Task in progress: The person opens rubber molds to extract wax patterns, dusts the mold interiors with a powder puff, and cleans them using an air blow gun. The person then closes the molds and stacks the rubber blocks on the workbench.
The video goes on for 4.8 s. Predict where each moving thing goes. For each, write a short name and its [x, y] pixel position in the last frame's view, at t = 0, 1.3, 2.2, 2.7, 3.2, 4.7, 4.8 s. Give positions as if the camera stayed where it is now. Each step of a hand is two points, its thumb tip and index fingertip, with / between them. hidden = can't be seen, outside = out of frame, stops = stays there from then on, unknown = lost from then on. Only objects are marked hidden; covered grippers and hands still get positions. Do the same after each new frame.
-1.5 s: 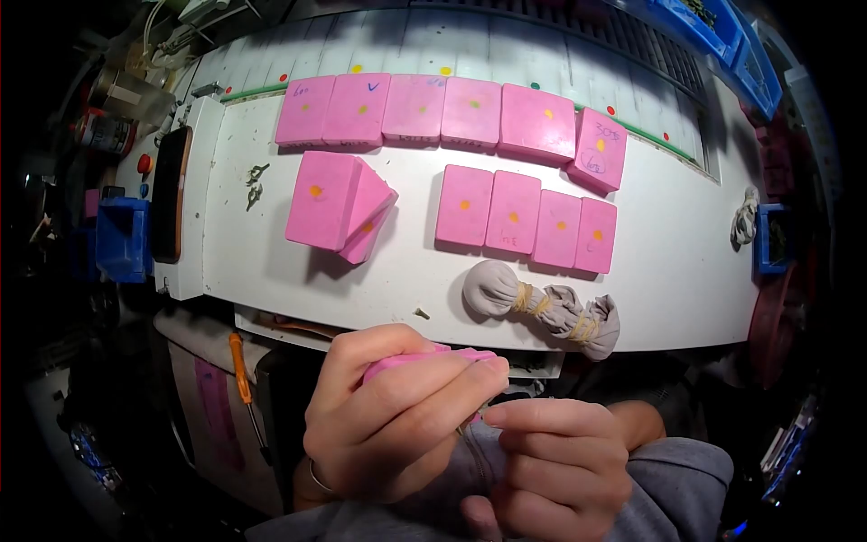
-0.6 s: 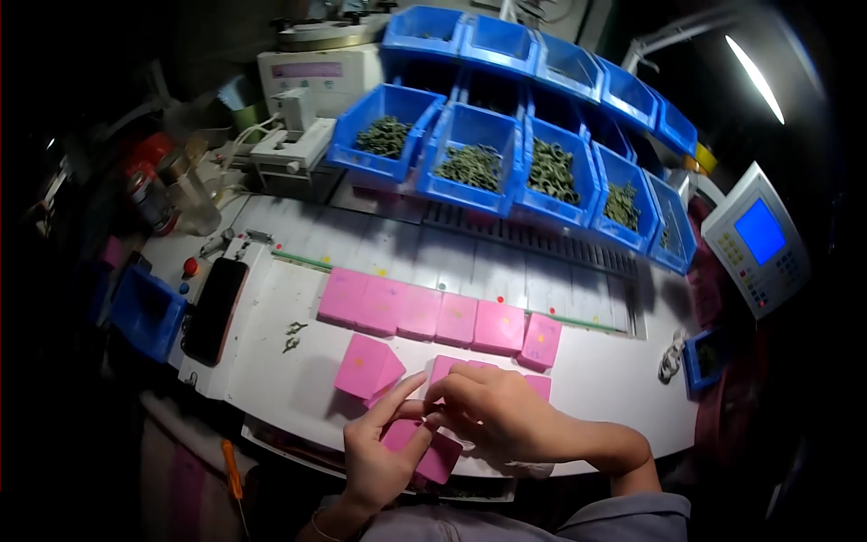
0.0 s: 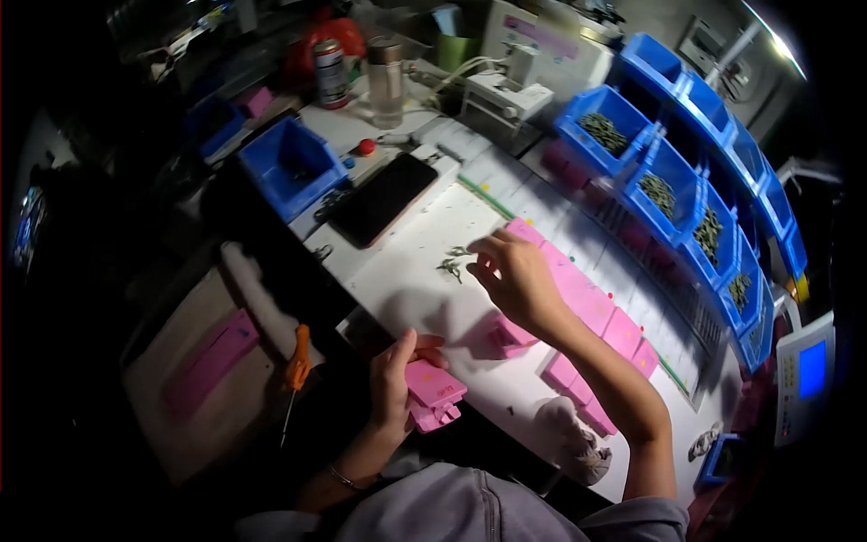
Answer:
pink rubber mold with red marking: [433, 393] [193, 352] [174, 308] [176, 310] [174, 323] [126, 386] [121, 400]
orange air blow gun: [298, 363] [252, 339] [226, 318] [233, 334] [281, 321] [284, 358] [287, 358]
left hand: [406, 330]/[438, 343] [162, 336]/[181, 321] [152, 283]/[164, 275] [158, 291]/[169, 288] [152, 309]/[171, 302] [93, 394]/[98, 352] [89, 412]/[91, 363]
right hand: [470, 274]/[472, 262] [245, 361]/[241, 347] [231, 324]/[248, 323] [243, 334]/[253, 335] [224, 329]/[224, 313] [274, 376]/[279, 355] [269, 375]/[276, 353]

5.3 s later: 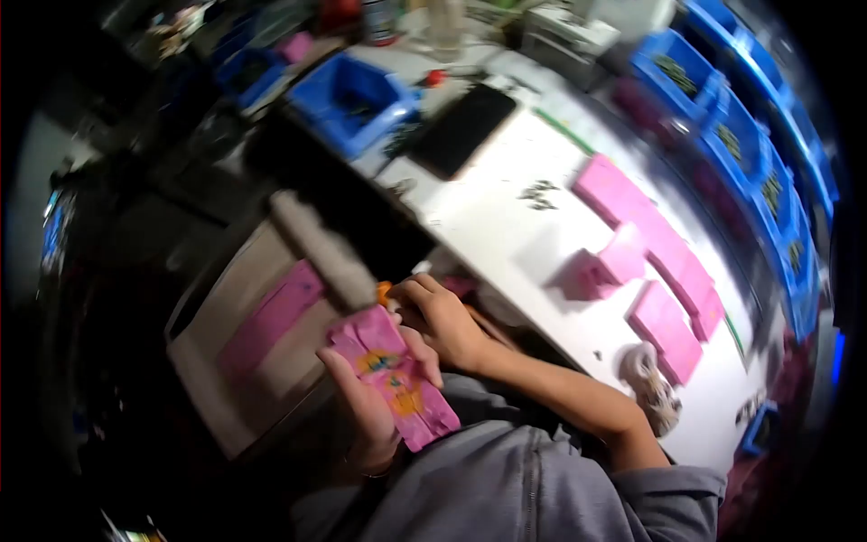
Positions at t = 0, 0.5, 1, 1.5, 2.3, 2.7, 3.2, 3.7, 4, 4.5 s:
pink rubber mold with red marking: [393, 377] [611, 342] [639, 239] [624, 248] stops
pink rubber mold: [681, 362] [681, 362] [720, 355] [721, 364] [722, 360] [723, 359] [732, 350] [718, 358] [712, 359] [716, 367]
orange air blow gun: [385, 293] [387, 320] stops
small green wax pattern: hidden hidden hidden hidden [666, 351] [667, 363] [678, 362] [678, 363] [674, 363] [689, 381]
left hand: [301, 353]/[386, 318] [627, 345]/[613, 333] [655, 267]/[634, 217] [689, 354]/[693, 319] [689, 320]/[690, 354] [694, 324]/[686, 368] [713, 321]/[687, 360] [698, 321]/[691, 354] [692, 321]/[690, 348] [698, 322]/[698, 365]
right hand: [401, 316]/[398, 290] [616, 354]/[618, 330] [682, 376]/[709, 341] [683, 389]/[717, 338] [702, 373]/[714, 349] [715, 351]/[714, 339] [691, 362]/[699, 353] [692, 363]/[697, 356] [688, 363]/[693, 358] [698, 381]/[704, 374]

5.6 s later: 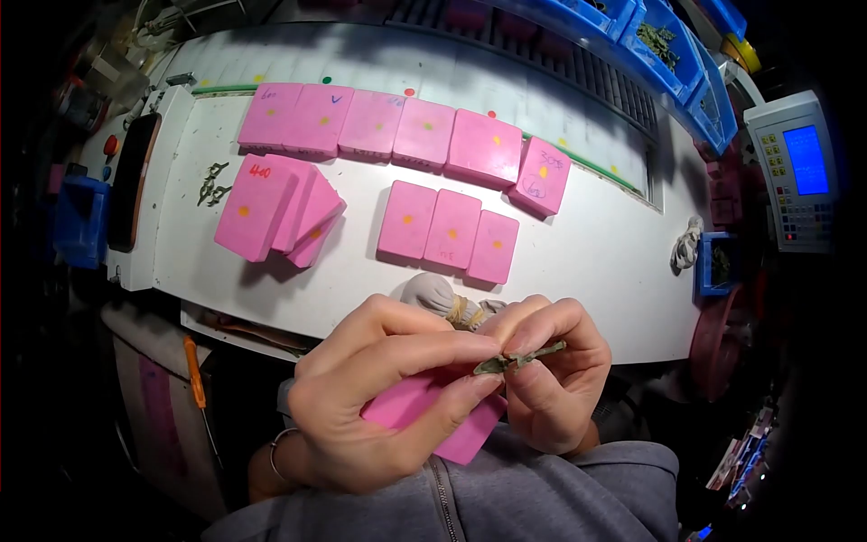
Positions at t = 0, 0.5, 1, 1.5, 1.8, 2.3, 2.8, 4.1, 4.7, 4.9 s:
pink rubber mold: [433, 411] [415, 400] [376, 388] [222, 273] [225, 302] [255, 417] [155, 481] [116, 400] [117, 411] [98, 429]
orange air blow gun: [195, 374] [195, 374] [195, 374] [195, 374] [195, 374] [195, 374] [195, 381] [142, 384] [161, 392] [158, 385]
small green wax pattern: [507, 360] [482, 350] [389, 331] [216, 227] [182, 184] stops
left hand: [472, 375]/[479, 344] [442, 361]/[440, 334] [399, 348]/[401, 329] [208, 233]/[207, 223] [178, 249]/[206, 238] [174, 420]/[248, 303] [126, 486]/[127, 444] [97, 400]/[107, 388] [96, 413]/[107, 403] [88, 443]/[93, 422]
right hand: [506, 372]/[519, 345] [485, 361]/[499, 319] [421, 348]/[424, 337] [415, 374]/[420, 369] [404, 379]/[400, 361] [255, 341]/[255, 357] [198, 391]/[172, 383] [141, 401]/[151, 387] [160, 409]/[165, 389] [152, 411]/[155, 389]

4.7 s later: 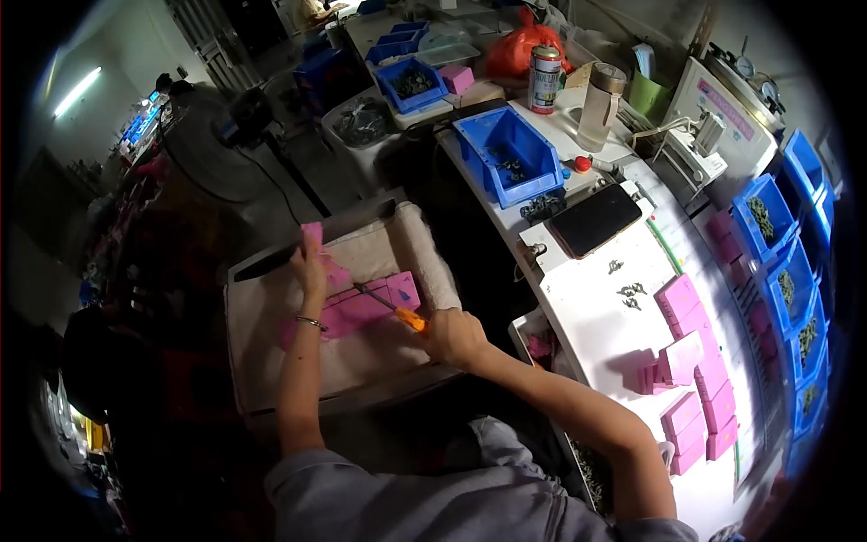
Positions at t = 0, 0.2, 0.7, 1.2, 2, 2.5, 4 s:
pink rubber mold: [321, 257] [294, 241] [455, 362] [605, 405] [693, 356] [713, 362] [712, 425]
orange air blow gun: [409, 318] [421, 315] [472, 321] [470, 342] stops
left hand: [306, 231]/[319, 241] [272, 229]/[297, 231] [447, 357]/[466, 329] [618, 405]/[604, 391] [695, 369]/[707, 328] [705, 372]/[721, 335] [715, 432]/[708, 418]
right hand: [416, 334]/[435, 330] [414, 329]/[430, 320] [474, 355]/[466, 339] [610, 418]/[620, 396] [681, 473]/[717, 442] [683, 472]/[718, 445] [681, 447]/[734, 416]

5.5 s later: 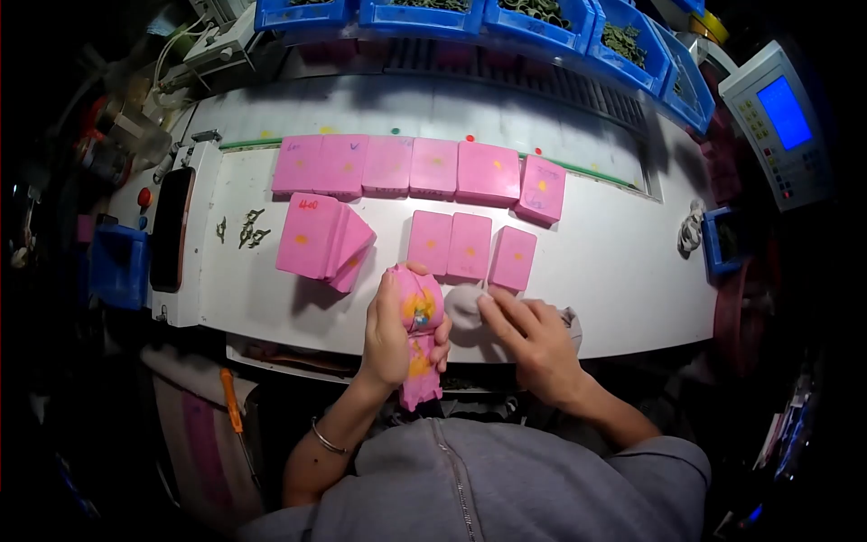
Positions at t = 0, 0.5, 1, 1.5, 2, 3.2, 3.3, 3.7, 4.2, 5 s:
pink rubber mold with red marking: [308, 234] [308, 234] [308, 234] [308, 234] [308, 234] [308, 234] [308, 234] [308, 234] [308, 234] [389, 273]
pink rubber mold: [420, 336] [434, 318] [444, 318] [420, 267] [364, 282] [307, 279] [258, 249] [215, 95] [236, 87] hidden
gray cloth powder puff: [504, 314] [482, 301] [483, 295] [482, 327] [508, 312] [517, 305] stops
left hand: [381, 270]/[426, 273] [398, 250]/[431, 241] [409, 247]/[445, 249] [392, 250]/[399, 211] [333, 260]/[359, 246] [265, 248]/[314, 217] [212, 229]/[256, 200] [222, 99]/[220, 94] [240, 91]/[224, 84] [393, 263]/[385, 210]
right hand: [509, 344]/[484, 300] [504, 334]/[471, 288] [505, 338]/[465, 285] [482, 357]/[452, 301] [472, 320]/[475, 289] [793, 191]/[791, 191] [790, 196]/[789, 194] [801, 191]/[793, 195] [768, 206]/[769, 205] [392, 311]/[368, 210]

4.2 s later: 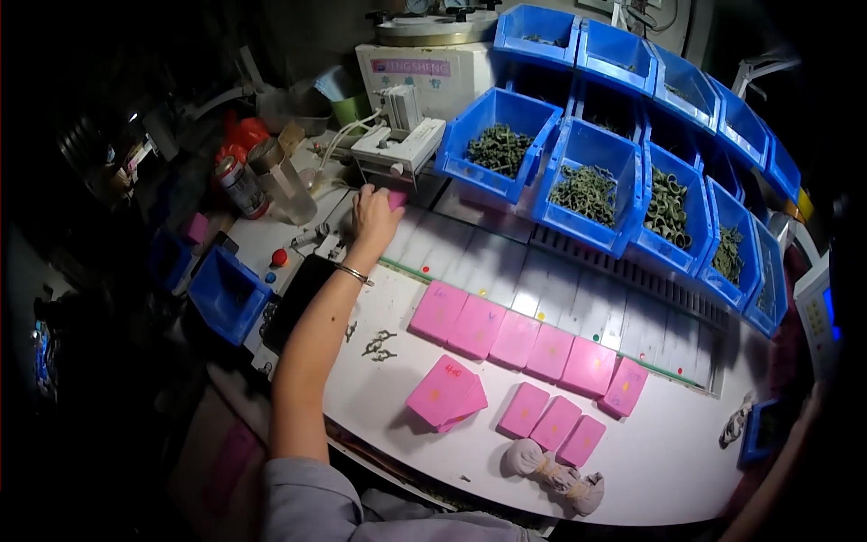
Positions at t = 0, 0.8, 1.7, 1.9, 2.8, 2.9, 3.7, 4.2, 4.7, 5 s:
pink rubber mold with red marking: [442, 390] [494, 437] [514, 474] [488, 464] [496, 465] [498, 470] [505, 445] [519, 457] [408, 232] [392, 201]
gray cloth powder puff: [553, 476] [553, 476] [553, 476] [553, 476] [555, 470] [553, 468] [548, 483] [577, 494] stops
left hand: [401, 208]/[387, 194] [512, 448]/[514, 402] [505, 467]/[554, 426] [474, 432]/[522, 429] [502, 425]/[533, 421] [511, 422]/[539, 420] [511, 420]/[521, 403] [533, 468]/[547, 426] [410, 240]/[411, 252] [393, 210]/[380, 199]
right hand: [813, 385]/[814, 384] [492, 470]/[515, 420] [550, 425]/[519, 430] [542, 469]/[535, 438] [545, 492]/[544, 461] [545, 489]/[541, 458] [544, 504]/[535, 469] [532, 469]/[541, 443] [522, 452]/[532, 424] [505, 462]/[508, 442]

